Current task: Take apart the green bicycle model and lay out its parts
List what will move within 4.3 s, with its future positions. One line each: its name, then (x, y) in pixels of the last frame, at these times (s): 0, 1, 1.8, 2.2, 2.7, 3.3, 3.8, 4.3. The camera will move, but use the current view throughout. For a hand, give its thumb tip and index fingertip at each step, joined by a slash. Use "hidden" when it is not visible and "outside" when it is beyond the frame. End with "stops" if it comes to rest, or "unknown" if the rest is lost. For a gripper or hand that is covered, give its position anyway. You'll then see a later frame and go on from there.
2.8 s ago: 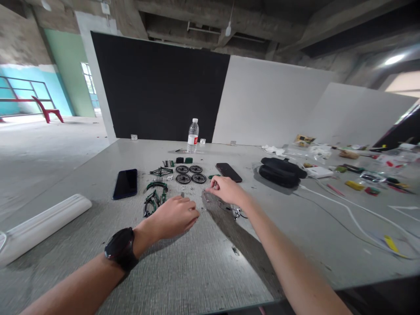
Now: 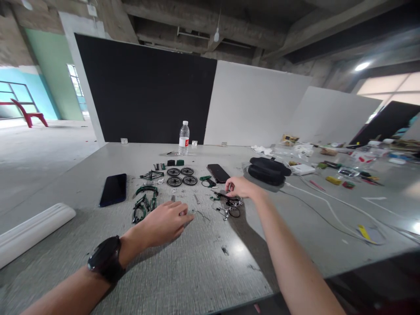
small silver strut: hidden hidden hidden hidden hidden hidden (219, 185) (184, 194)
left hand: (181, 222)/(193, 219) (182, 222)/(192, 219) (171, 193)/(174, 192) (171, 194)/(172, 195) (178, 205)/(177, 207) (177, 205)/(177, 206) (177, 204)/(176, 206) (173, 201)/(172, 204)
right hand: (228, 197)/(226, 193) (221, 188)/(222, 191) (188, 201)/(185, 206) (190, 197)/(185, 200) (222, 184)/(222, 186) (217, 188)/(218, 189) (221, 187)/(221, 191) (189, 191)/(184, 197)

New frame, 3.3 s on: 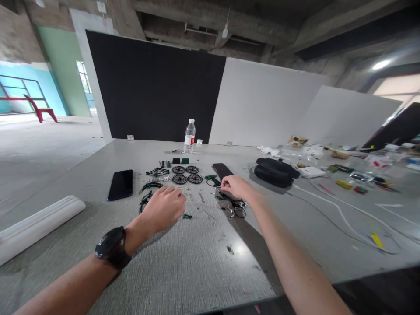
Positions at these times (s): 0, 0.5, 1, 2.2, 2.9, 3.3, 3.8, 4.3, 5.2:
small silver strut: hidden (224, 184) (189, 192) (186, 197) stops
right hand: (222, 188)/(223, 189) (226, 187)/(226, 190) (195, 189)/(189, 195) (189, 200)/(188, 198) (195, 200)/(189, 201) (191, 200)/(188, 202) (188, 200)/(185, 200) (190, 197)/(185, 199) (193, 198)/(188, 199)

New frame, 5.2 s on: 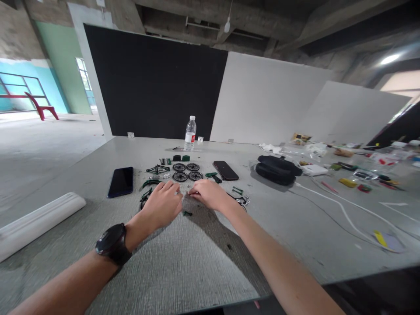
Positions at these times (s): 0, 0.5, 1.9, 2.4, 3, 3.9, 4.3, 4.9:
left hand: (180, 200)/(180, 201) (179, 202)/(182, 200) (192, 217)/(187, 214) (192, 215)/(186, 214) (192, 214)/(185, 214) (191, 215)/(185, 215) stops
right hand: (193, 195)/(189, 197) (192, 195)/(188, 197) (214, 191)/(216, 194) (199, 187)/(192, 191) (198, 194)/(192, 199) (193, 195)/(190, 199) (194, 194)/(190, 198) (221, 175)/(217, 177)

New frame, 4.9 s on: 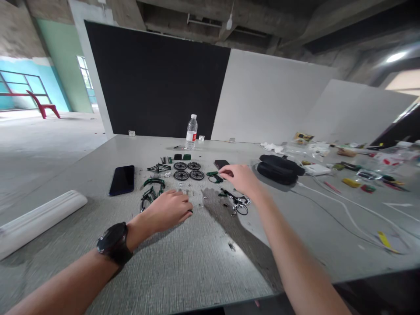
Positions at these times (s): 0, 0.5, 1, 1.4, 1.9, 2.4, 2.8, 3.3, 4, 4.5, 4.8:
small silver rod: hidden (217, 194) (205, 182) (199, 182) (200, 184) (196, 189) (195, 189) hidden hidden hidden hidden
right hand: (222, 174)/(218, 175) (218, 195)/(219, 195) (208, 183)/(208, 186) (203, 181)/(200, 183) (202, 183)/(199, 184) (197, 187)/(197, 188) (195, 188)/(197, 189) (198, 175)/(193, 176) (197, 191)/(193, 195) (198, 192)/(192, 195) (196, 193)/(188, 196)

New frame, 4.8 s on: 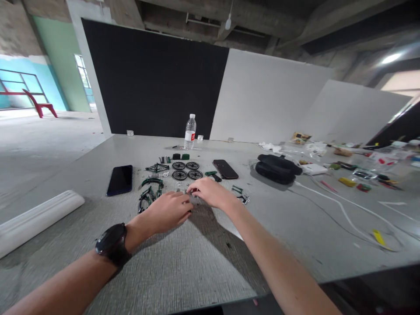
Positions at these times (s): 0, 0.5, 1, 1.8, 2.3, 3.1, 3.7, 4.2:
small dark bicycle part: hidden hidden hidden hidden hidden (223, 190) (213, 176) (187, 187)
left hand: (190, 211)/(187, 213) (189, 212)/(187, 213) (190, 212)/(187, 213) (190, 213)/(187, 213) (190, 208)/(188, 213) (191, 210)/(190, 214) (193, 214)/(193, 214) (182, 189)/(181, 188)
right hand: (195, 193)/(187, 196) (195, 195)/(190, 198) (194, 191)/(191, 195) (194, 190)/(192, 194) (224, 172)/(220, 175) (224, 193)/(226, 192) (214, 178)/(213, 177) (191, 193)/(182, 185)

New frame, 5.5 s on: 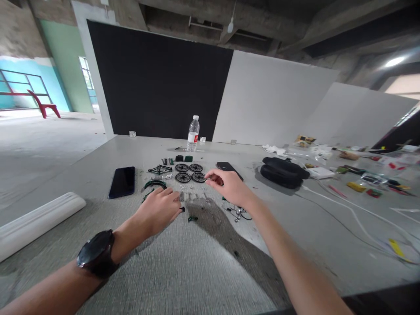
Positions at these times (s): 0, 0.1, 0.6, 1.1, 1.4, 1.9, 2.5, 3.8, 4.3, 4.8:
thin black ring: (215, 182) (215, 182) (215, 182) (215, 182) (215, 182) (215, 183) (214, 183) (203, 188) stops
thin black ring: (246, 214) (246, 214) (246, 214) (246, 214) (246, 214) (246, 214) (246, 214) (246, 214) (246, 215) (246, 198)
right hand: (209, 181)/(206, 181) (209, 180)/(206, 180) (214, 180)/(210, 182) (232, 188)/(233, 189) (231, 192)/(234, 194) (217, 184)/(218, 184) (217, 183)/(217, 185) (245, 203)/(244, 202) (249, 212)/(247, 211) (244, 205)/(245, 205)

